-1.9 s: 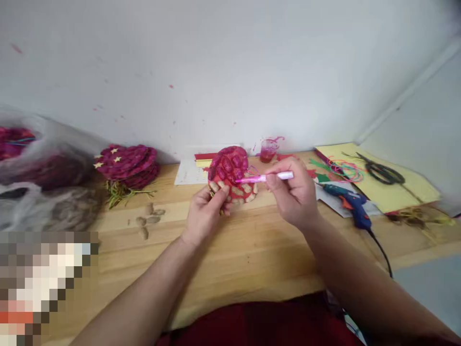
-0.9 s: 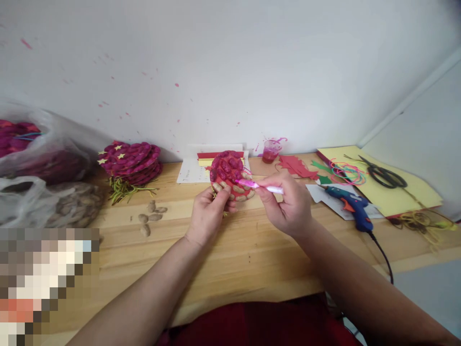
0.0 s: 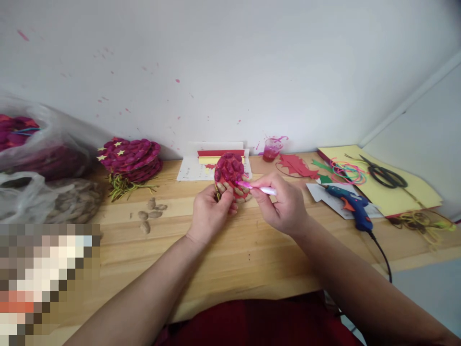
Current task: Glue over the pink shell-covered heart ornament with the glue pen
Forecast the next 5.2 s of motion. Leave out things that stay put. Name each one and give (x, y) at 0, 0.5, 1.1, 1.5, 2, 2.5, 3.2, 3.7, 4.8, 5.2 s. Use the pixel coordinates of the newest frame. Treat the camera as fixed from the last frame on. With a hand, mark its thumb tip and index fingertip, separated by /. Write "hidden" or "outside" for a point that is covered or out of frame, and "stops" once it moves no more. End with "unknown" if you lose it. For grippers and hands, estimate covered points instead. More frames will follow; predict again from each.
pink and white glue pen: (256, 187) (259, 187) (251, 192) (251, 191) (253, 191) (258, 184) (260, 183) (258, 183) (257, 187) (276, 169)
left hand: (238, 187)/(232, 196) (238, 189)/(233, 198) (235, 190)/(233, 197) (233, 189)/(232, 196) (234, 188)/(232, 195) (236, 187)/(232, 196) (236, 185)/(230, 195) (234, 182)/(228, 192) (233, 181)/(226, 190) (233, 182)/(228, 186)
right hand: (254, 190)/(254, 189) (255, 188)/(255, 188) (248, 197)/(246, 195) (247, 196)/(246, 194) (250, 193)/(251, 193) (256, 186)/(255, 186) (258, 185)/(258, 187) (258, 184)/(259, 185) (256, 187)/(256, 189) (278, 164)/(279, 169)

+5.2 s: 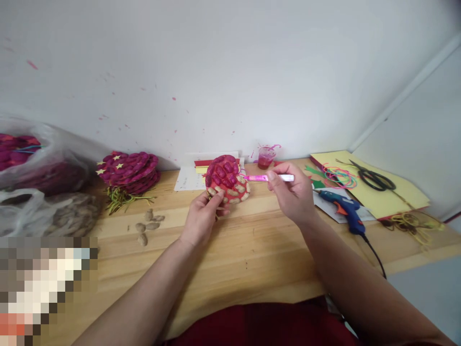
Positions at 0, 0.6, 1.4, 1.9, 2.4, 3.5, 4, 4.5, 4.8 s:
pink shell-covered heart ornament: (226, 180) (230, 182) (223, 175) (222, 176) (222, 177) (215, 176) (221, 179) (227, 182) (227, 181)
pink and white glue pen: (268, 178) (295, 153) (278, 150) (272, 148) (273, 145) (284, 150) (269, 170) (264, 175) (261, 177)
left hand: (228, 191)/(224, 196) (227, 191)/(221, 196) (226, 190)/(219, 189) (231, 192)/(222, 188) (228, 191)/(220, 187) (229, 191)/(223, 189) (232, 194)/(229, 198) (237, 198)/(234, 203) (238, 198)/(234, 204)
right hand: (269, 174)/(270, 177) (297, 151)/(299, 154) unknown

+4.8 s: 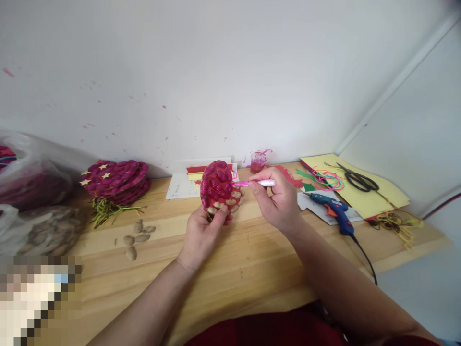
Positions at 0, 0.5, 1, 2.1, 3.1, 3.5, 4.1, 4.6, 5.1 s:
pink and white glue pen: (252, 184) (255, 182) (260, 180) (262, 180) (267, 177) (265, 178) (266, 178) (269, 179) (272, 175)
left hand: (231, 205)/(227, 211) (229, 206)/(227, 211) (229, 208)/(227, 211) (226, 203)/(222, 204) (225, 204)/(221, 201) (226, 205)/(222, 202) (225, 205)/(223, 202) (224, 203)/(219, 201) (224, 203)/(219, 202)
right hand: (252, 182)/(253, 182) (254, 181)/(256, 182) (259, 178)/(259, 180) (263, 179)/(262, 179) (268, 175)/(267, 178) (268, 176)/(267, 179) (266, 177)/(266, 180) (270, 174)/(270, 180) (272, 173)/(272, 178)

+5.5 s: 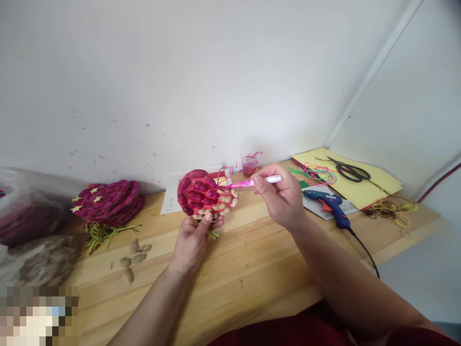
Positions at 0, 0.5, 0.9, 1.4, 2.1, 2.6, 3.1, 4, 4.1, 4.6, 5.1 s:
pink and white glue pen: (254, 182) (253, 182) (253, 183) (254, 182) (248, 185) (244, 186) (241, 190) (248, 185) (243, 189) (244, 186) (249, 183)
right hand: (255, 180)/(255, 183) (255, 181)/(255, 182) (254, 182)/(252, 183) (254, 182)/(253, 184) (249, 184)/(249, 186) (244, 189)/(244, 188) (240, 191)/(239, 190) (246, 185)/(247, 186) (245, 185)/(246, 188) (244, 186)/(247, 187) (249, 182)/(248, 183)

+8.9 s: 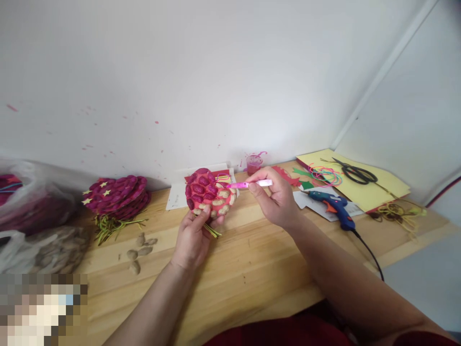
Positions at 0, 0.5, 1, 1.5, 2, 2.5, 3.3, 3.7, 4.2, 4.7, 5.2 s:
pink shell-covered heart ornament: (210, 193) (210, 194) (211, 194) (213, 194) (215, 194) (216, 195) (219, 198) (216, 198) stops
pink and white glue pen: (249, 185) (250, 184) (256, 180) (250, 184) (254, 185) (258, 181) (249, 187) (243, 192) (240, 198) (241, 195) (240, 199)
left hand: (213, 205)/(210, 206) (215, 207)/(211, 206) (216, 208)/(211, 208) (218, 208)/(213, 209) (221, 209)/(216, 203) (220, 209)/(216, 205) (224, 211)/(218, 213) (216, 207)/(214, 215) (213, 206)/(212, 215) stops
right hand: (250, 184)/(249, 183) (252, 182)/(251, 182) (254, 179)/(254, 179) (252, 179)/(254, 181) (253, 181)/(254, 183) (256, 178)/(257, 181) (247, 185)/(249, 187) (242, 193)/(243, 194) (240, 197)/(239, 198) stops

